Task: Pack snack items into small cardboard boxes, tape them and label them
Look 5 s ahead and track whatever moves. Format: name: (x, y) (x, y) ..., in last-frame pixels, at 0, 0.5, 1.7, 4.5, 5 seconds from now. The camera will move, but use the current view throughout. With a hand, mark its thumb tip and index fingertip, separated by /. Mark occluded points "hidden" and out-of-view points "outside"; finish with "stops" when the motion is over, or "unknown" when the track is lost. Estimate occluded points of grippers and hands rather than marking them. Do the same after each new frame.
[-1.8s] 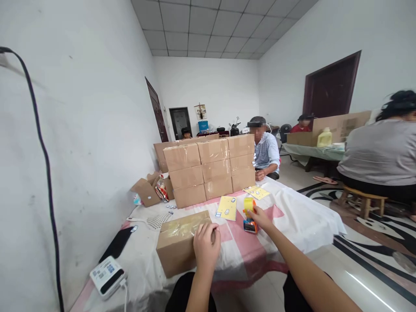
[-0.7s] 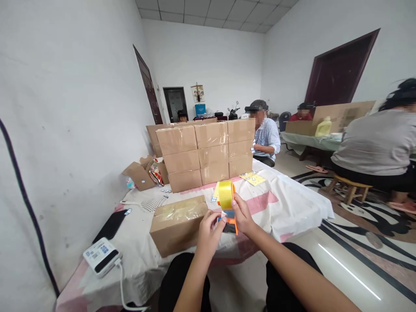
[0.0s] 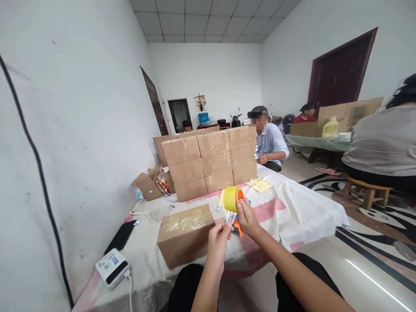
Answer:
orange tape dispenser with yellow tape roll: (233, 208) (239, 209) (248, 206) (230, 218) (237, 220)
left hand: (231, 221)/(233, 233) (235, 229)/(236, 233) (244, 243)/(242, 244) (237, 238)/(226, 224) unknown
right hand: (238, 205)/(237, 213) (243, 204)/(241, 212) (246, 196)/(246, 196) (230, 206)/(228, 207) (236, 209)/(234, 210)

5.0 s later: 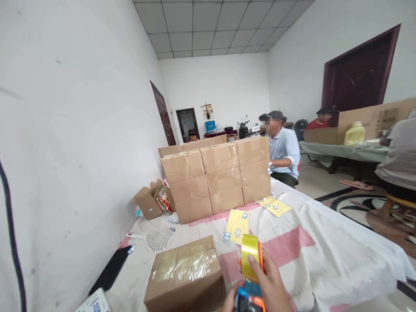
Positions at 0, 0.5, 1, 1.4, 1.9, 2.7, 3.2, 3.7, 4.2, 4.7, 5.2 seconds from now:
orange tape dispenser with yellow tape roll: (251, 270) (250, 282) (245, 281) (245, 280) (240, 276) (240, 279) (237, 275) (240, 273) (243, 275) (247, 276) (254, 271)
right hand: (250, 254)/(246, 250) (248, 255)/(245, 255) (245, 253)/(242, 255) (244, 253)/(242, 253) (242, 251)/(240, 256) (243, 250)/(241, 260) (240, 249)/(240, 257) (242, 248)/(243, 256) (247, 246)/(245, 255) (251, 247)/(251, 257) (256, 246)/(258, 256)

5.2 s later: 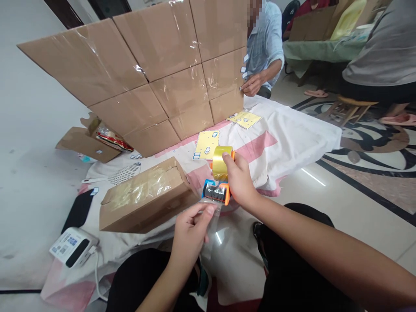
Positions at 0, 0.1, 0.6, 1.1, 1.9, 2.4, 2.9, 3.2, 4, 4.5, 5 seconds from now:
orange tape dispenser with yellow tape roll: (220, 175) (220, 175) (223, 170) (226, 150) stops
strip of clear tape: (212, 224) (210, 229) (238, 240) (214, 217) (189, 206) (185, 199) (178, 205) (175, 203) (148, 186) (157, 183) (161, 181)
left hand: (213, 205)/(216, 211) (211, 205)/(215, 213) (241, 218)/(240, 233) (209, 199)/(210, 193) (184, 201)/(177, 185) (177, 199)/(167, 188) (169, 201)/(165, 193) (167, 201)/(162, 191) (114, 166)/(97, 160) (148, 169)/(138, 163) (146, 172)/(140, 163)
right hand: (222, 153)/(224, 162) (223, 153)/(226, 163) (228, 143)/(226, 154) (223, 141)/(225, 141) (193, 210)/(198, 213) (191, 206)/(197, 209) (186, 211)/(194, 209) (184, 212)/(188, 205) (176, 221)/(167, 191) (175, 217)/(167, 189) (179, 210)/(172, 183)

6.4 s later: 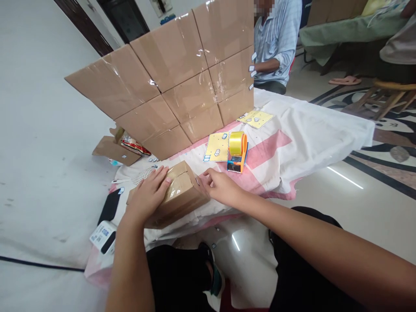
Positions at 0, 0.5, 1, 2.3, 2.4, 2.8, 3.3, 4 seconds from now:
small blue-edged white label: hidden hidden (211, 147) (199, 184) (199, 184) (202, 190) (189, 178) (190, 189)
left hand: (168, 179)/(168, 169) (169, 181)/(166, 168) (163, 181)/(162, 169) (192, 183)/(192, 185) (194, 183)/(192, 185) (201, 185)/(202, 189) (187, 172)/(190, 177) (184, 182)/(186, 188)
right hand: (204, 185)/(202, 178) (214, 151)/(210, 149) (212, 147)/(211, 146) (209, 182)/(204, 180) (210, 182)/(206, 183) (215, 184)/(208, 187) (211, 157)/(206, 150) unknown

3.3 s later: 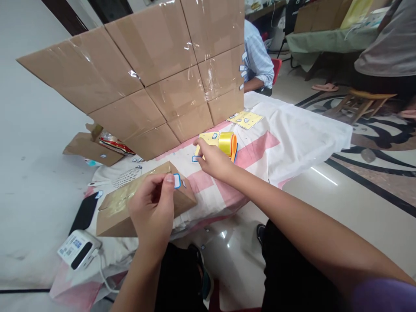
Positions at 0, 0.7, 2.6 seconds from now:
small blue-edged white label: (176, 180) (177, 192) (180, 187)
left hand: (171, 177)/(174, 181) (167, 187)/(169, 193) unknown

